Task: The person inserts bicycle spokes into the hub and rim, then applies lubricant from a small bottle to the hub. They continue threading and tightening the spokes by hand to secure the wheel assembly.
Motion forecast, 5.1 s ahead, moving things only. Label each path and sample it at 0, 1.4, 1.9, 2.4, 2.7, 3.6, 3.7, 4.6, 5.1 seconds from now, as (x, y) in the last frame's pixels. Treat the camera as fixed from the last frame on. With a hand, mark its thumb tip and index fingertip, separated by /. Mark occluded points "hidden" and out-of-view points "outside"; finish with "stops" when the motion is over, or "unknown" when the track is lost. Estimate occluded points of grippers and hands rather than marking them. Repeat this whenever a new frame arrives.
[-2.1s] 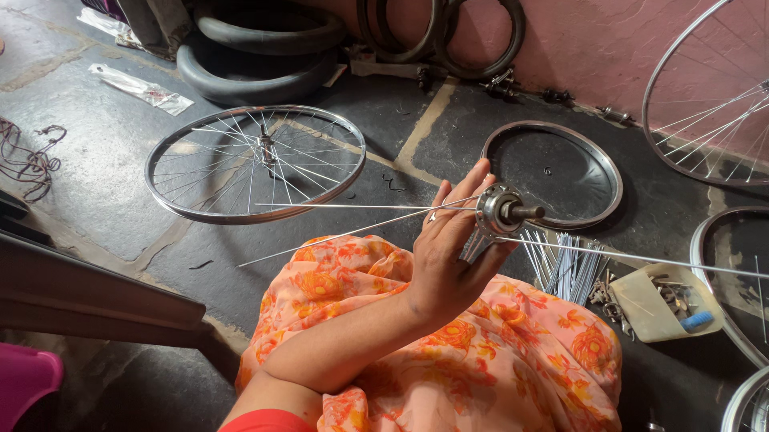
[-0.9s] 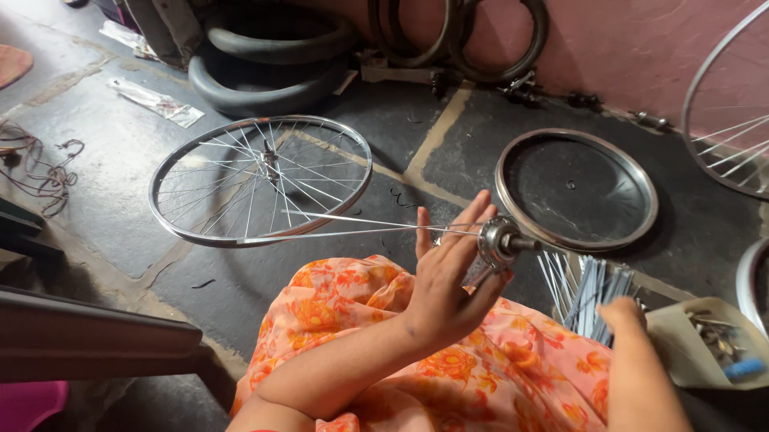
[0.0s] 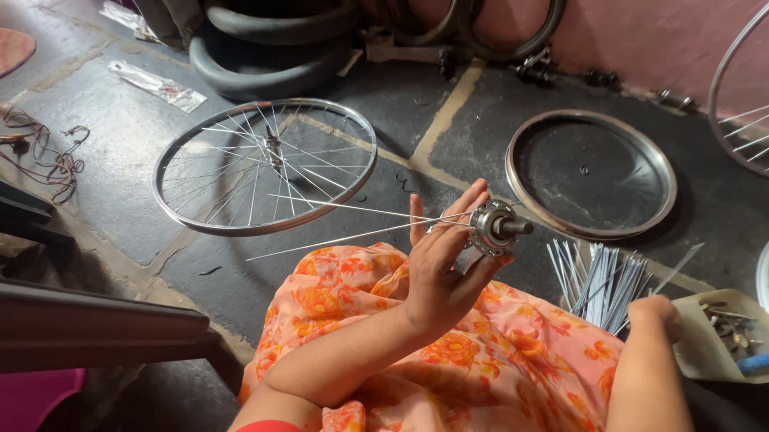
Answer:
metal bicycle hub: (494, 228) (536, 284) (544, 292) (529, 276) (534, 294) (508, 311) (512, 300) (488, 256) (501, 270)
single steel spoke: (667, 278) hidden (597, 325) hidden hidden hidden hidden hidden hidden
left hand: (507, 256)/(497, 226) (554, 316)/(532, 257) (553, 328)/(539, 302) (539, 312)/(525, 263) (544, 317)/(531, 281) (528, 312)/(520, 299) (536, 321)/(526, 297) (504, 291)/(491, 232) (509, 299)/(499, 264)

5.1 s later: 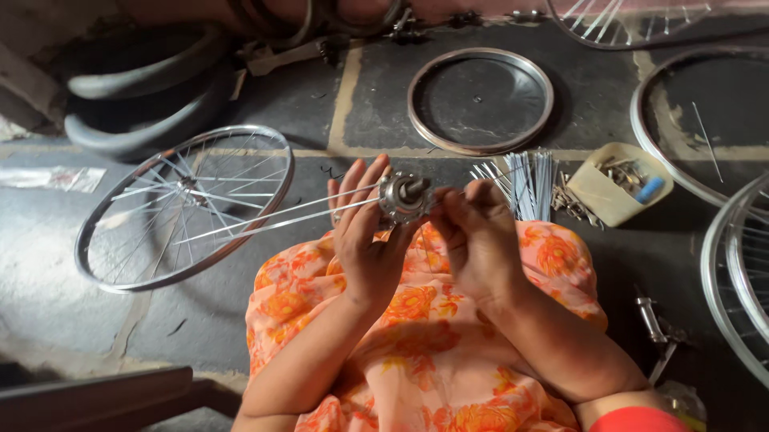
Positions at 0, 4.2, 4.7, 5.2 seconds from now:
metal bicycle hub: (405, 196) (87, 339) (171, 341) (226, 174)
bare silver wheel rim: (709, 126) hidden (476, 70) (410, 100)
left hand: (422, 217)/(399, 191) (126, 301)/(75, 287) (203, 346)/(179, 329) (274, 197)/(238, 145)

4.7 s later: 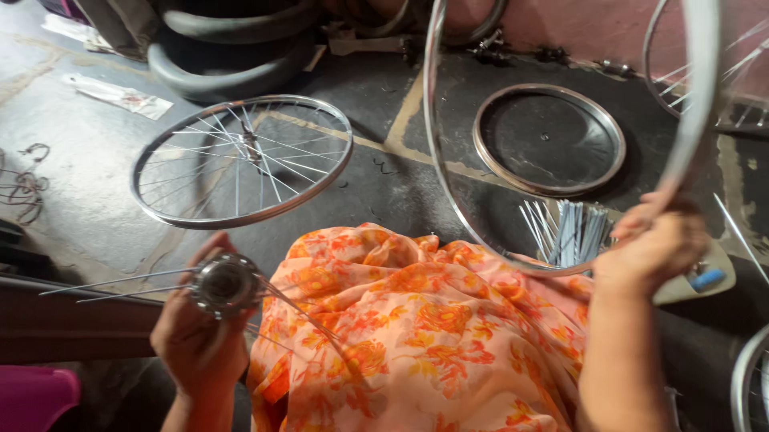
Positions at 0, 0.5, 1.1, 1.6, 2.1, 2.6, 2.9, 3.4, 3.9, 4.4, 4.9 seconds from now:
metal bicycle hub: (223, 286) (319, 142) (501, 130) (497, 137) (486, 129) (470, 144) (481, 157) (487, 171) (516, 170) (588, 127) (548, 161)
bare silver wheel rim: (571, 108) (500, 120) (526, 122) (497, 123) (497, 131) (475, 123) (473, 121) (456, 112) (433, 104) (438, 103) (441, 101)
left hand: (250, 300)/(234, 277) (359, 178)/(336, 118) (521, 101)/(519, 104) (513, 134)/(506, 101) (490, 166)/(492, 121) (458, 164)/(469, 119) (460, 154)/(468, 92) (442, 135)/(462, 83) (430, 113)/(431, 49) (435, 149)/(439, 81) (436, 237)/(431, 188)
right hand: (677, 208)/(658, 205) (572, 193)/(561, 199) (492, 190)/(510, 150) (500, 165)/(491, 154) (506, 88)/(487, 97) (481, 92)/(476, 87) (495, 102)/(493, 100) (476, 125)/(474, 126) (526, 127)/(518, 118) (655, 76)/(649, 61) (582, 143)/(571, 131)

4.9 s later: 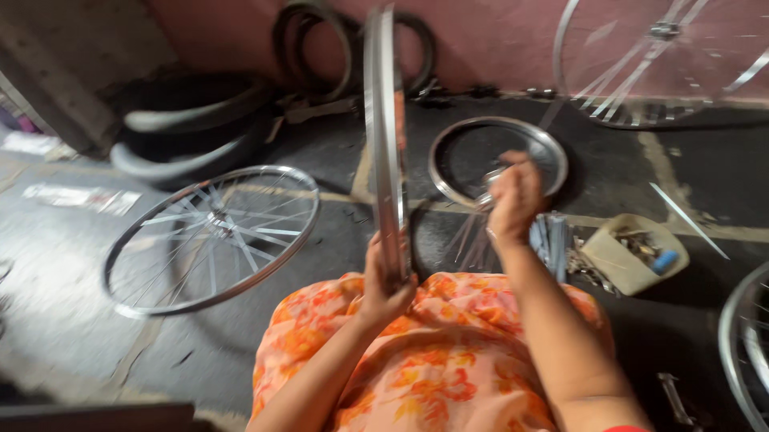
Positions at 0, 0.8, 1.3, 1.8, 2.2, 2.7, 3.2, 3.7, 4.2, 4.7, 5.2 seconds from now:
metal bicycle hub: (494, 187) (478, 228) (485, 231) (487, 234) (495, 230) (494, 236) (490, 237) (493, 239) (489, 239) (485, 238) hidden
bare silver wheel rim: (388, 154) (421, 144) (422, 163) (398, 170) (418, 149) (412, 172) (420, 159) (428, 172) (423, 176) stops
left hand: (411, 276)/(396, 231) (425, 257)/(413, 206) (423, 291)/(418, 252) (414, 163)/(374, 96) (429, 251)/(401, 196) (423, 221)/(390, 150) (435, 277)/(402, 223) (438, 300)/(409, 261) (430, 312)/(403, 280) stops
right hand: (517, 167)/(505, 159) (494, 217)/(483, 207) (497, 219)/(490, 209) (499, 219)/(492, 209) (510, 214)/(502, 205) (505, 222)/(497, 210) (499, 222)/(493, 211) (502, 221)/(496, 210) (498, 219)/(492, 208) (491, 212)/(485, 201) (480, 184)/(474, 175)

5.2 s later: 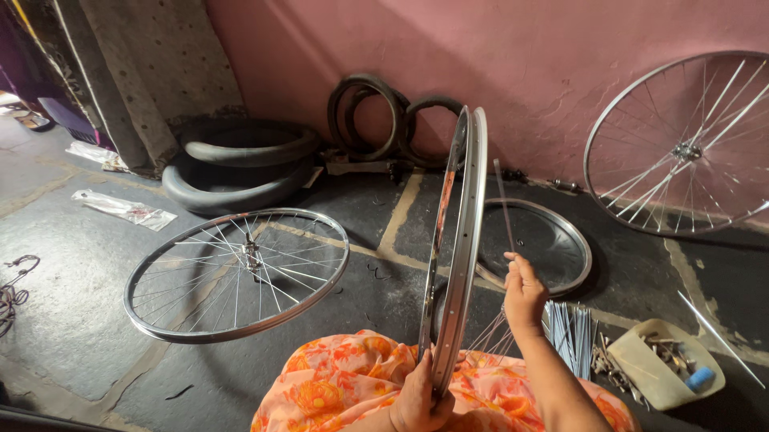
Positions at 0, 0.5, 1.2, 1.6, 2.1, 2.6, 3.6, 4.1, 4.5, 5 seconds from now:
left hand: (447, 390)/(428, 352) (450, 398)/(433, 359) (446, 396)/(428, 357) (444, 396)/(428, 358) (439, 402)/(419, 342) (472, 183)/(471, 166) (459, 220)/(461, 193) (493, 225)/(483, 204) (477, 238)/(481, 221) (451, 243)/(448, 233)
right hand: (512, 264)/(506, 254) (502, 256)/(498, 245) (497, 256)/(492, 245) (494, 257)/(489, 246) (493, 257)/(487, 247) (498, 272)/(493, 262) (497, 283)/(495, 271) (475, 270)/(474, 256) (473, 272)/(470, 256) (552, 366)/(581, 370)

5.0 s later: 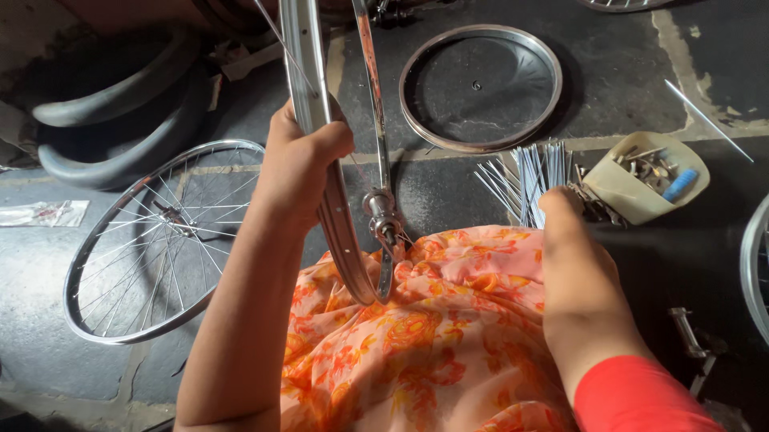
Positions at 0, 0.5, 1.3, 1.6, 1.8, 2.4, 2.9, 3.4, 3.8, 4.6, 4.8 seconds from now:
metal bicycle hub: (382, 216) (390, 202) (391, 201) (392, 201) (392, 208) (384, 210) (385, 214) (401, 219) (405, 227) (375, 240) (388, 236)
bare silver wheel rim: (342, 138) (348, 132) (346, 132) (349, 138) (348, 142) (346, 140) (342, 141) (357, 118) (358, 115) (366, 117) (358, 121)
bundle of steel spokes: (529, 182) (516, 172) (547, 170) (549, 185) stops
small clear bottle with yellow cap: outside outside outside outside outside (721, 393) (588, 251) (297, 288) (228, 241) (111, 312) (122, 356)
left hand: (347, 138)/(340, 126) (353, 149)/(351, 144) (352, 142)/(349, 133) (359, 131)/(355, 119) (347, 131)/(342, 120) (349, 132)/(343, 119) (352, 130)/(350, 120) (390, 95)/(397, 108) (401, 90)/(410, 109) (391, 118)/(401, 106) (371, 102)/(400, 112)
right hand: (530, 204)/(560, 197) (501, 215)/(534, 181) (558, 177)/(559, 185) (485, 213)/(494, 202) (527, 262)/(536, 250) (689, 383)/(765, 382) (611, 220)/(591, 205) (440, 96)/(445, 74) (392, 50)/(419, 35) (370, 49)/(391, 35) (362, 76)/(386, 69)

